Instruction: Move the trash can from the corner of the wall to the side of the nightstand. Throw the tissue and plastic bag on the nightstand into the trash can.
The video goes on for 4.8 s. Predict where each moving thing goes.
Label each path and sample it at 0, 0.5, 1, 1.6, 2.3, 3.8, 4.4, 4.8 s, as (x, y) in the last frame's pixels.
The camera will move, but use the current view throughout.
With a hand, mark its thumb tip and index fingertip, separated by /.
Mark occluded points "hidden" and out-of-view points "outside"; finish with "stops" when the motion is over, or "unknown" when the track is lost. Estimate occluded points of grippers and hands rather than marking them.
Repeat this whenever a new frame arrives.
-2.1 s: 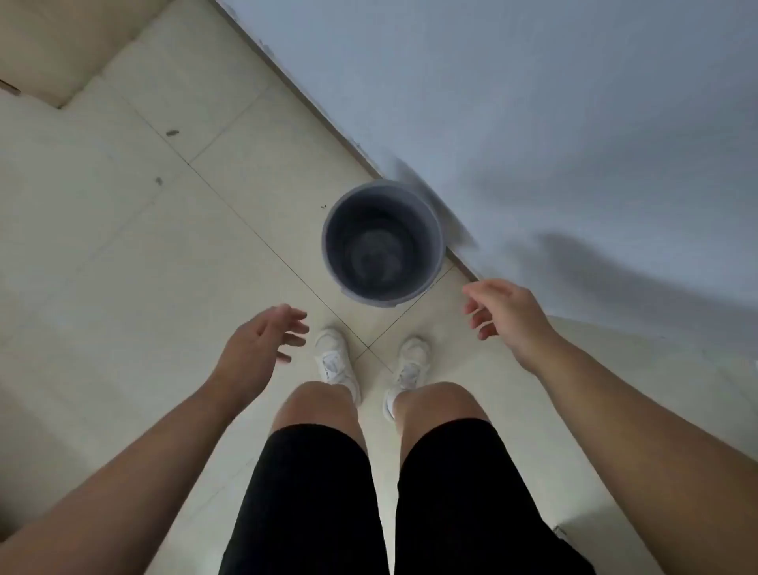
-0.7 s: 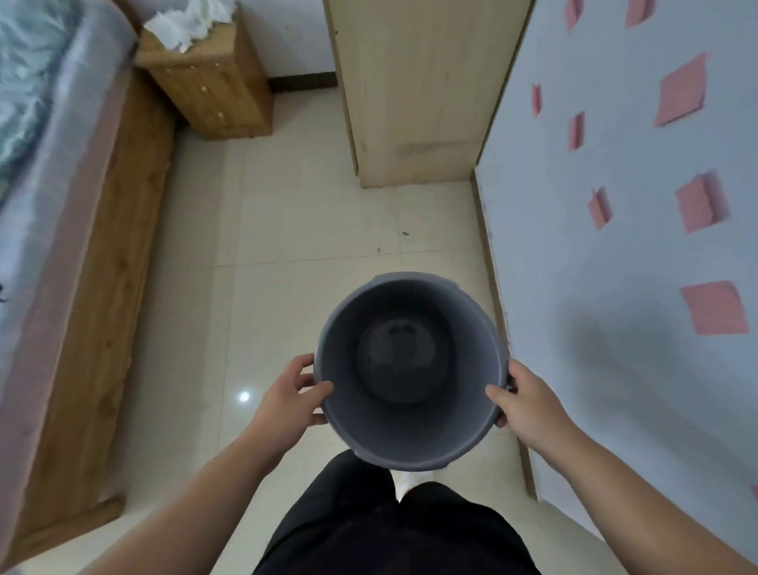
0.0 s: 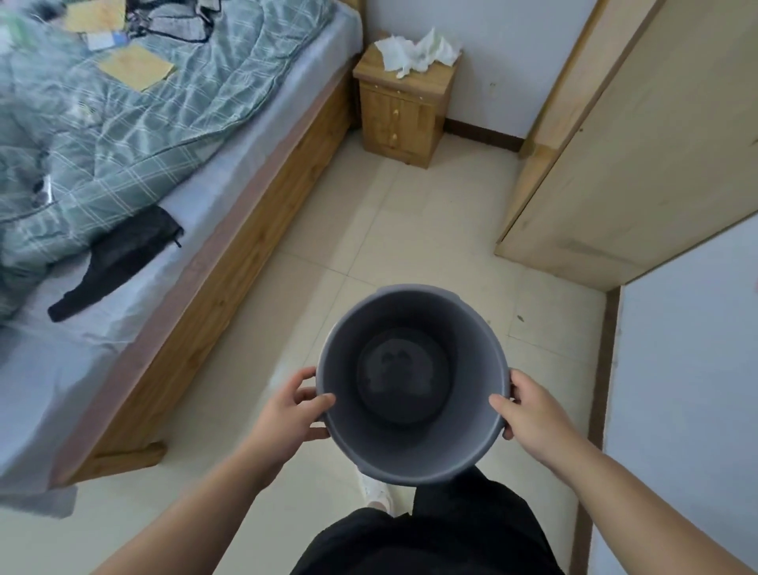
gray trash can: (412, 384) (394, 243) (374, 139) (383, 59) (394, 46) (392, 140) stops
left hand: (331, 394)/(330, 372) (328, 258)/(325, 241) (317, 152)/(316, 138) (335, 59)/(336, 49) (356, 51)/(357, 42) (372, 82)/(374, 82) (408, 50)/(403, 52) (407, 68)/(400, 68)
right hand: (492, 396)/(483, 388) (459, 248)/(452, 242) (432, 141)/(425, 134) (432, 74)/(427, 64) (433, 55)/(429, 50) (430, 64)/(427, 66) (444, 36)/(446, 33) (444, 53)/(442, 46)

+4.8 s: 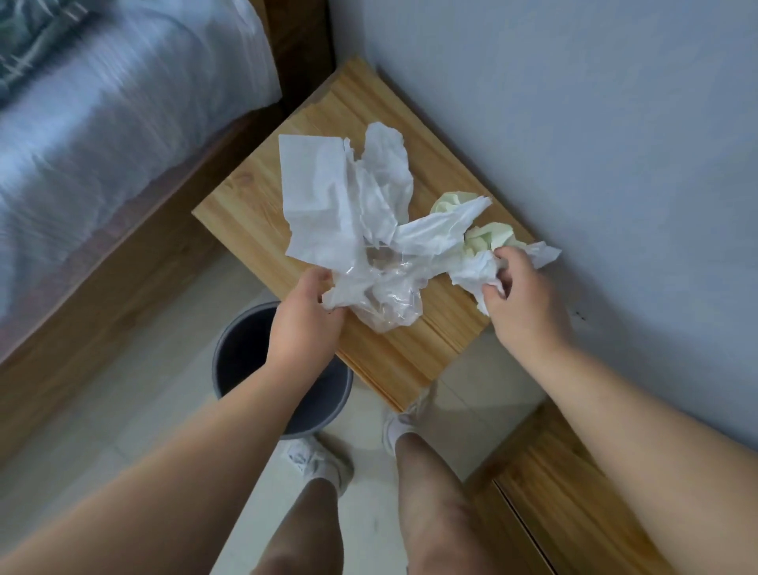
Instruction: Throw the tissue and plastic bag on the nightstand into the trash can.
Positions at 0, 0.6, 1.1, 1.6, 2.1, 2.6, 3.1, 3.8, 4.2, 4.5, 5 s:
small twisted white tissue: (343, 292) (317, 274) (186, 384) (255, 369) (285, 331) (285, 331) (285, 331) (285, 331) hidden hidden hidden
crumpled white tissue: (480, 275) (508, 260) (324, 366) (313, 369) (311, 362) stops
large white tissue sheet: (323, 199) (323, 199) (323, 199) (323, 199) (323, 199) (323, 199) (336, 179) (245, 289) (231, 361) (275, 358) (313, 335)
tapered white tissue: (439, 229) (439, 229) (439, 229) (439, 229) (439, 229) (439, 229) (429, 205) (343, 298) (230, 384) (275, 376) hidden
left hand: (347, 295)/(333, 271) (300, 296)/(303, 292) (167, 417)/(176, 413) (243, 393)/(240, 387) (248, 343)/(255, 340) (351, 203)/(312, 146) (299, 176)/(318, 177) (133, 342)/(142, 329) (131, 421)/(137, 412) (191, 402)/(207, 402) (244, 385)/(247, 368)
right hand: (485, 282)/(493, 253) (515, 268)/(519, 257) (283, 386)/(275, 387) (292, 384)/(305, 348) (291, 379)/(287, 362) (436, 248)/(433, 189) (467, 201)/(457, 205) (386, 318)/(379, 292) (256, 389)/(226, 397) (289, 384)/(288, 397) (302, 372)/(317, 367)

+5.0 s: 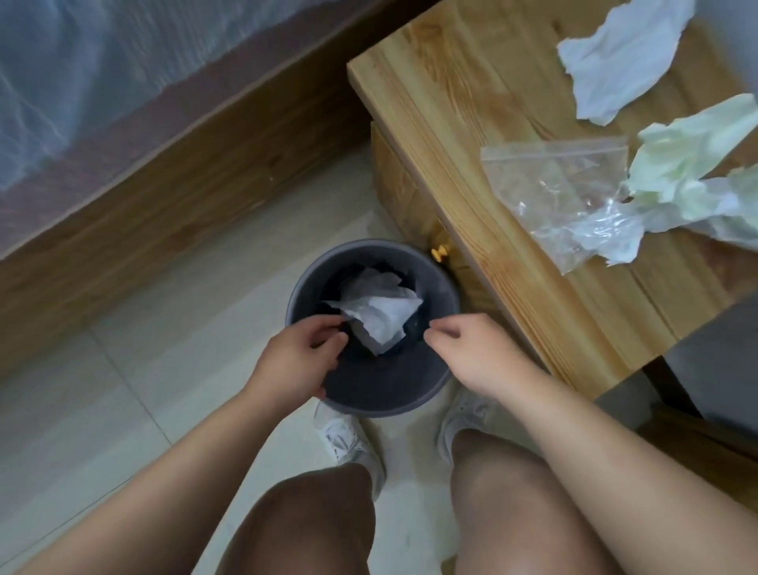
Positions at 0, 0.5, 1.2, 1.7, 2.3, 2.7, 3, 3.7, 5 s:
pale green crumpled tissue: (687, 154) (687, 154) (687, 154) outside (386, 161) (245, 296) (282, 331) (357, 344) hidden
green and white tissue wad: (737, 204) (737, 204) (737, 204) outside outside (707, 133) (452, 258) (400, 312) hidden
clear plastic zip bag: (559, 196) (559, 196) (559, 196) (559, 196) (559, 196) (559, 196) (559, 196) (559, 196) (508, 222)
left hand: (339, 332)/(342, 313) (476, 215)/(524, 212) (700, 165)/(745, 64) outside (370, 157)/(379, 131) (229, 301)/(239, 283) (271, 326)/(272, 314) (331, 339)/(324, 317) (437, 267)/(443, 265)
right hand: (425, 328)/(432, 328) (671, 287)/(625, 278) (750, 213)/outside outside outside outside (464, 257)/(479, 224) (388, 324)/(415, 291) (625, 239)/(653, 177)

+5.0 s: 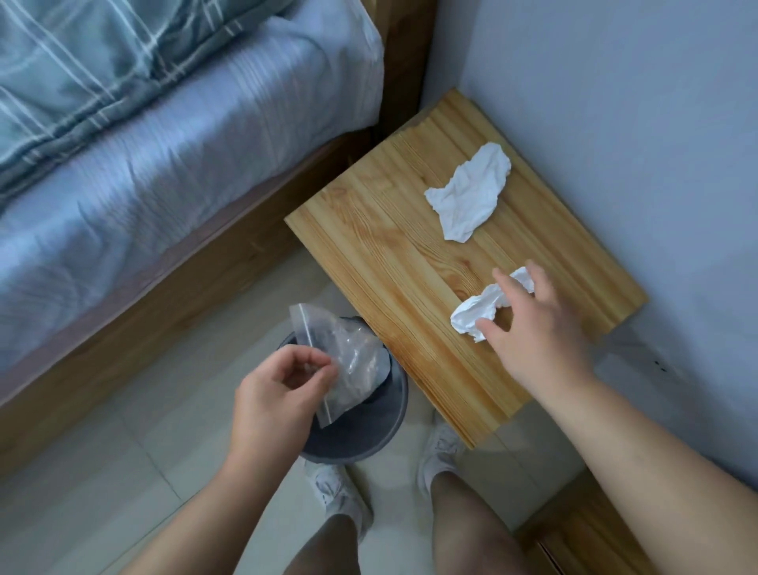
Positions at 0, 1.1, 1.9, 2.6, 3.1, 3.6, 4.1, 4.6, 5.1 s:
long white tissue strip: (489, 303) (357, 331) (362, 386) (361, 382) (361, 382) (361, 382) (361, 382) hidden hidden
wrinkled oval white tissue: (470, 192) (470, 192) (470, 192) (470, 192) (457, 204) (413, 262) (337, 408) stops
clear plastic zip bag: (339, 359) (192, 410) (292, 406) hidden hidden hidden hidden hidden hidden
left hand: (335, 366)/(332, 369) (223, 413)/(215, 401) (299, 418)/(294, 399) (372, 319)/(371, 305) (298, 347)/(311, 354) (267, 390)/(278, 398) (238, 422)/(249, 427) (260, 418)/(262, 426) (275, 403)/(277, 390)
right hand: (481, 323)/(496, 278) (320, 344)/(316, 342) (341, 396)/(355, 372) (458, 278)/(459, 264) (462, 214)/(460, 190) (431, 257)/(406, 246) (349, 404)/(340, 394) (367, 412)/(367, 398) (391, 406)/(390, 401)

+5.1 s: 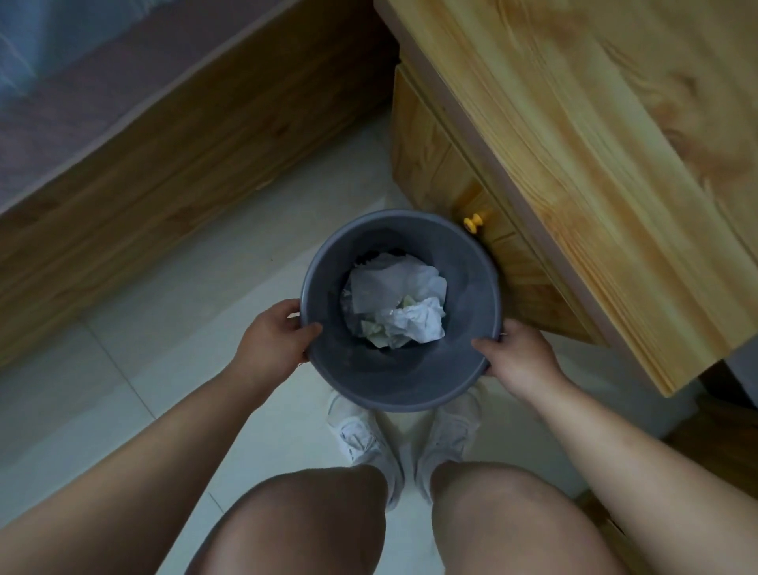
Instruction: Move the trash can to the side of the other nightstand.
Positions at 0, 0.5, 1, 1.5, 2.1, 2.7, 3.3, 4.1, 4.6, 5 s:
gray trash can: (400, 309) (273, 470) hidden hidden hidden hidden hidden hidden hidden hidden
left hand: (313, 326)/(316, 309) outside unknown
right hand: (473, 340)/(472, 334) (668, 494)/(701, 517) unknown

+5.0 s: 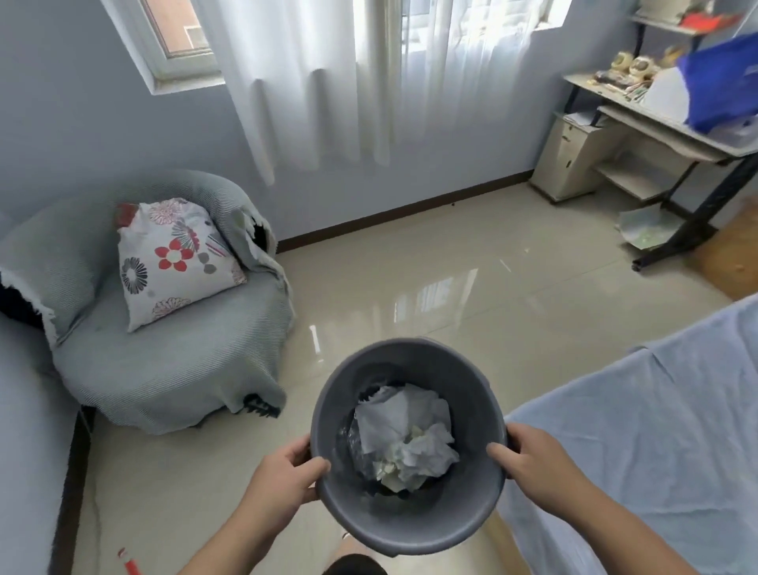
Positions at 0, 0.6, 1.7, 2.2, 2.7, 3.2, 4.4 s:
gray trash can: (409, 446) (481, 263) (661, 180) (740, 170) outside outside (737, 257)
left hand: (321, 477)/(341, 444) (421, 253)/(441, 244) (612, 158)/(635, 158) (694, 145)/(710, 149) (751, 136)/outside outside (708, 241)/(715, 243)
right hand: (491, 450)/(504, 464) (540, 287)/(546, 302) (704, 203)/(701, 221) outside outside outside outside

